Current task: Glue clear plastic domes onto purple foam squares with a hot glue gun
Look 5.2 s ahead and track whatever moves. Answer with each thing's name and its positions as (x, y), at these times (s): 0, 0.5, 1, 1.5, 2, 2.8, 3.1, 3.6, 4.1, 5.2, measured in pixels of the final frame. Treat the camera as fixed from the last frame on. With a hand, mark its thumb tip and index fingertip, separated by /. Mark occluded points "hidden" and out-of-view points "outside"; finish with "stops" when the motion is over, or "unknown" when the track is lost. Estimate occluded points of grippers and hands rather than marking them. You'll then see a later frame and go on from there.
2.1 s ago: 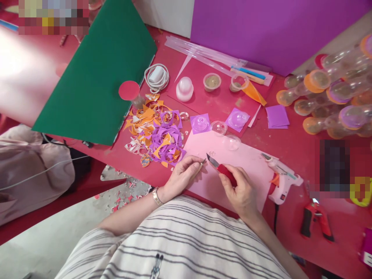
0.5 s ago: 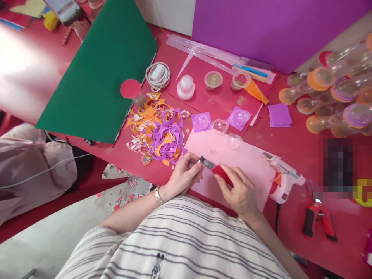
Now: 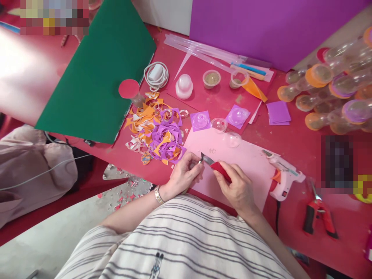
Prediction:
red utility knife: (217, 167) (217, 170) (216, 169) (216, 169) (217, 169) (216, 169) (216, 169) (216, 169) (217, 167) (268, 80)
wooden-handled craft knife: (195, 170) (194, 169) (195, 170) (194, 171) (193, 171) (194, 171) (194, 170) (194, 171) (194, 171) (186, 175)
left hand: (206, 162)/(199, 164) (205, 160)/(198, 162) (207, 161)/(199, 163) (206, 162)/(197, 164) (204, 161)/(196, 163) (205, 162)/(197, 164) (205, 161)/(197, 163) (205, 161)/(196, 163) (205, 162)/(199, 164) (197, 156)/(194, 163)
right hand: (216, 171)/(216, 162) (216, 174)/(216, 165) (215, 173)/(216, 164) (216, 174)/(216, 164) (216, 174)/(216, 165) (216, 173)/(215, 165) (216, 174)/(216, 165) (215, 175)/(215, 165) (216, 173)/(216, 164) (261, 83)/(268, 78)

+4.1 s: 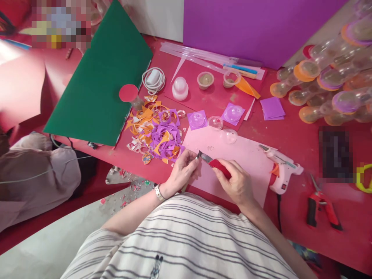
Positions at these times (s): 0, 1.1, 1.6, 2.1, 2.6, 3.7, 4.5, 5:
red utility knife: (216, 164) (260, 78) (258, 80) (262, 86) stops
wooden-handled craft knife: (192, 167) (184, 171) (182, 165) (202, 171) (204, 178) (227, 170) (294, 191) (294, 180)
left hand: (203, 158)/(197, 161) (194, 152)/(192, 160) (193, 145)/(189, 154) (211, 147)/(208, 151) (199, 141)/(195, 147) (186, 155)/(197, 146) (203, 167)/(213, 160) (204, 172)/(210, 158)
right hand: (214, 168)/(214, 160) (253, 82)/(259, 77) (254, 86)/(258, 75) (201, 164)/(204, 168) (201, 175)/(200, 177) (223, 164)/(225, 170) (283, 183)/(287, 184) (279, 176)/(292, 177)

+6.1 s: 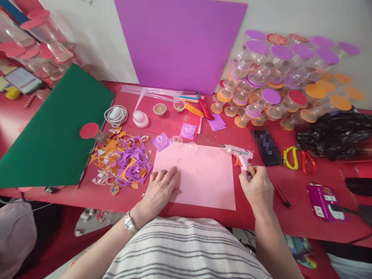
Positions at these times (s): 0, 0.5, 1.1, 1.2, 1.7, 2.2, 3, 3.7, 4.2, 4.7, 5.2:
wooden-handled craft knife: (252, 170) (250, 174) (222, 184) (218, 186) (207, 183) (207, 190) (198, 198) (198, 198) (197, 197) (198, 198) (196, 195)
clear plastic dome: (139, 118) (139, 118) (139, 120) (139, 120) (133, 118) (187, 185) stops
left hand: (176, 188)/(178, 173) (179, 190)/(174, 178) (141, 126)/(134, 111) (141, 124)/(137, 112) (136, 123)/(132, 111) (191, 194)/(188, 177) (188, 193)/(186, 178) stops
right hand: (243, 171)/(249, 169) (237, 173)/(247, 171) (217, 185)/(218, 181) (213, 187)/(214, 183) (204, 185)/(204, 181) (202, 191)/(202, 192) (197, 199)/(192, 194) (196, 199)/(192, 192) stops

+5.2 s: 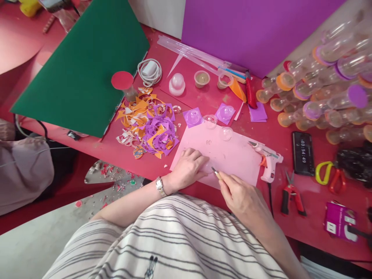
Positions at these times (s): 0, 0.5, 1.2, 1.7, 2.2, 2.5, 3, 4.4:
wooden-handled craft knife: (221, 179) (229, 179) (280, 141) (263, 144) (263, 145) (263, 144) (261, 144) (252, 146)
clear plastic dome: (209, 167) (211, 160) (258, 136) (245, 141) (244, 141) (243, 141) (244, 140) (243, 124)
left hand: (209, 175)/(209, 161) (216, 173)/(209, 153) (268, 150)/(250, 127) (255, 154)/(240, 135) (255, 154)/(239, 134) (255, 153)/(238, 134) (256, 152)/(241, 134) (250, 140)/(235, 112)
right hand: (222, 180)/(215, 174) (230, 180)/(222, 175) (279, 141)/(256, 136) (255, 143)/(244, 142) (254, 143)/(243, 143) (253, 142)/(242, 142) (251, 142)/(241, 144) (266, 136)/(244, 135)

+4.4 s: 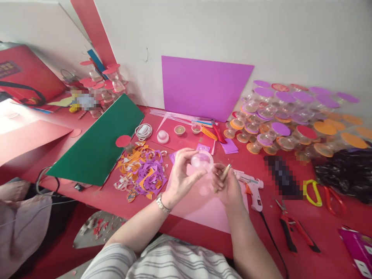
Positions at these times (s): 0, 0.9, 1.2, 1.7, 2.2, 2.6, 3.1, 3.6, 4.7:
wooden-handled craft knife: (223, 177) (218, 203) (219, 209) (217, 208) (231, 200) (231, 197) (242, 158) (240, 152) (240, 159)
clear plastic dome: (202, 161) (203, 194) (203, 193) (202, 193) (201, 190) (204, 193) (204, 193) (202, 193) (200, 192)
left hand: (206, 173)/(197, 154) (201, 202)/(199, 189) (200, 201)/(199, 189) (201, 201)/(199, 189) (203, 195)/(199, 183) (201, 198)/(199, 186) (202, 202)/(199, 186) (201, 200)/(199, 186) (204, 203)/(199, 185)
right hand: (229, 167)/(216, 168) (213, 203)/(210, 195) (213, 208)/(207, 201) (214, 206)/(208, 204) (224, 197)/(224, 193) (227, 195)/(227, 192) (241, 160)/(237, 157) (238, 156)/(235, 151) (238, 207)/(230, 204)

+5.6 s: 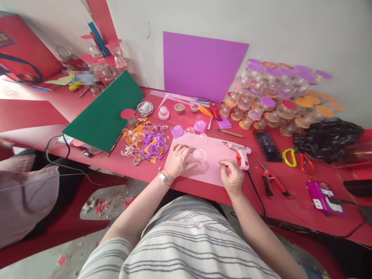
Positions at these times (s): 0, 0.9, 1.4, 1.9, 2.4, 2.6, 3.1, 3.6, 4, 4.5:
clear plastic dome: (199, 156) (198, 156) (197, 156) (198, 155) (201, 150) (194, 126) (191, 122) (192, 123) (189, 127) (191, 129)
pink hot glue gun: (241, 153) (241, 153) (242, 151) (247, 151) (247, 135) (247, 122) (237, 132) (231, 141) (226, 149) (222, 149)
left hand: (200, 161)/(194, 150) (198, 161)/(195, 151) (199, 162)/(195, 151) (199, 160)/(195, 151) (198, 153)/(197, 143) (200, 130)/(194, 122) (195, 124)/(189, 121) (189, 118)/(194, 119) (185, 116)/(195, 127) (189, 117)/(198, 131)
right hand: (224, 165)/(218, 164) (226, 161)/(221, 158) (242, 157)/(246, 157) (247, 155)/(248, 157) (249, 137)/(239, 142) (250, 126)/(240, 130) (234, 136)/(230, 143) (225, 147)/(222, 152) (216, 156)/(216, 153) (215, 153)/(215, 152)

